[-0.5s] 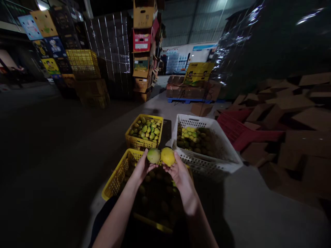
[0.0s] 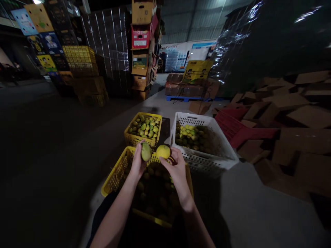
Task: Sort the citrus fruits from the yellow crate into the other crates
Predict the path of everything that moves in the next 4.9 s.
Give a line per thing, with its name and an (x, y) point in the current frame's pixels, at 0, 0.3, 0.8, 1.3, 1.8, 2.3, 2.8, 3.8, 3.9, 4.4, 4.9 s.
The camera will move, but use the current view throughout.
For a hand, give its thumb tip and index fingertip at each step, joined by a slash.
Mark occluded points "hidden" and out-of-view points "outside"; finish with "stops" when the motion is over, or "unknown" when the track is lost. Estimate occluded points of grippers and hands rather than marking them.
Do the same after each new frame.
yellow lemon: (163, 152) (156, 161) (157, 160) (161, 160) (166, 162) (162, 165) (150, 157) hidden hidden hidden hidden
pale green lemon: (146, 152) (142, 157) (142, 160) (143, 155) (144, 155) (134, 155) (116, 154) (138, 178) (139, 190) (196, 118) hidden
large yellow plastic crate: (148, 183) (148, 183) (148, 183) (148, 183) (148, 183) (148, 183) (148, 183) (149, 185) (149, 186) (155, 186) (151, 183)
left hand: (142, 143)/(145, 141) (138, 145)/(144, 148) (136, 148)/(145, 154) (140, 144)/(143, 146) (142, 149)/(148, 149) (130, 148)/(133, 145) (112, 149)/(114, 146) (135, 172)/(136, 169) (138, 179)/(140, 177) (170, 113)/(171, 114) (131, 171)/(132, 170)
right hand: (160, 157)/(168, 150) (156, 167)/(159, 155) (157, 167)/(159, 154) (167, 155)/(163, 156) (167, 154)/(166, 155) (162, 153)/(158, 155) (154, 145)/(153, 147) (141, 221)/(142, 213) (143, 231)/(144, 221) (146, 210)/(146, 198) (150, 203)/(150, 196)

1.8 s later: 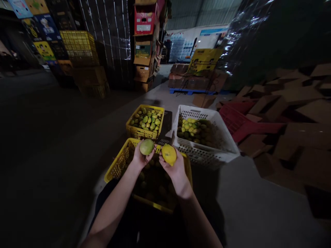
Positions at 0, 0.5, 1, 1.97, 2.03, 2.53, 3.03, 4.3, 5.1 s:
yellow lemon: (169, 154) (165, 156) (152, 148) hidden hidden hidden hidden hidden hidden
pale green lemon: (147, 147) (136, 146) (119, 145) (140, 168) (141, 179) (201, 110) hidden hidden hidden
large yellow plastic crate: (149, 173) (149, 173) (149, 173) (151, 174) (150, 175) (156, 175) (152, 173) (149, 174) (149, 174)
left hand: (145, 140)/(151, 141) (133, 139)/(135, 136) (115, 140)/(116, 137) (137, 162)/(139, 160) (140, 169)/(141, 167) (174, 104)/(176, 105) (134, 161)/(134, 161) (152, 160)/(149, 152) (143, 165)/(145, 163)
right hand: (170, 146)/(168, 147) (165, 145)/(160, 146) (156, 137)/(155, 139) (143, 206)/(143, 199) (145, 214)/(145, 206) (147, 196)/(147, 186) (152, 191)/(152, 185) (161, 154)/(160, 149) (195, 157)/(192, 156)

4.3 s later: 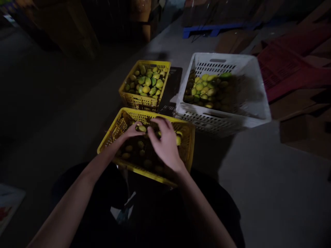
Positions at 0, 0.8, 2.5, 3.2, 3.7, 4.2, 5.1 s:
yellow-green lemon: hidden (201, 140) (162, 137) (176, 121) (164, 118) (158, 118) (157, 122)
pale yellow lemon: hidden hidden (140, 126) (136, 116) (137, 114) (137, 114) (141, 119)
left hand: (147, 132)/(144, 123) (140, 136)/(144, 133) (132, 125)/(140, 122) (146, 125)/(136, 110) (133, 121)/(134, 110) (141, 118)/(142, 108) (130, 114)/(137, 107)
right hand: (151, 128)/(150, 122) (201, 129)/(197, 128) (171, 131)/(162, 128) (161, 126)/(195, 114) (159, 129)/(172, 109) (160, 121)/(158, 114) (163, 120)/(165, 117)

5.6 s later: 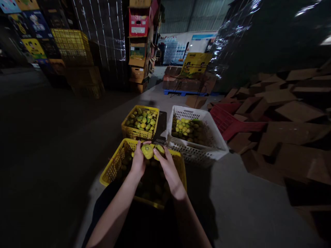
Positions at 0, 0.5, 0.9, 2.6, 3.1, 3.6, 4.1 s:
yellow-green lemon: (159, 152) (150, 159) (160, 162) (198, 200) (167, 143) (173, 146) (170, 148)
pale yellow lemon: (148, 150) (141, 155) (140, 156) (123, 182) (144, 145) (148, 144) (151, 145)
left hand: (141, 139)/(149, 142) (141, 145)/(139, 145) (135, 148)/(143, 150) (117, 170)/(130, 172) (138, 138)/(142, 136) (142, 137)/(146, 135) (145, 142)/(150, 138)
right hand: (154, 149)/(156, 144) (147, 149)/(151, 153) (165, 146)/(158, 155) (186, 207)/(200, 191) (172, 134)/(169, 137) (177, 139)/(172, 140) (175, 143)/(173, 143)

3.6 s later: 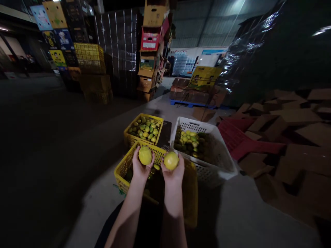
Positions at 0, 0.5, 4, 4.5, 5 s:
left hand: (140, 147)/(144, 145) (143, 153)/(148, 149) (147, 168)/(145, 168) unknown
right hand: (176, 153)/(170, 154) (173, 157)/(172, 157) (170, 200)/(168, 205) (170, 205)/(168, 211) (156, 195)/(155, 193)

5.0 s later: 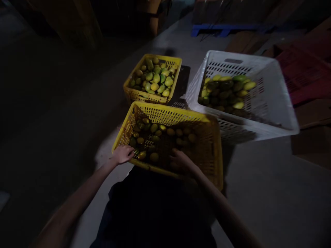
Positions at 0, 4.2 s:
large yellow plastic crate: (168, 143) (177, 178)
left hand: (133, 152)/(134, 154) (200, 129)/(175, 95)
right hand: (170, 156)/(168, 154) (213, 128)/(222, 109)

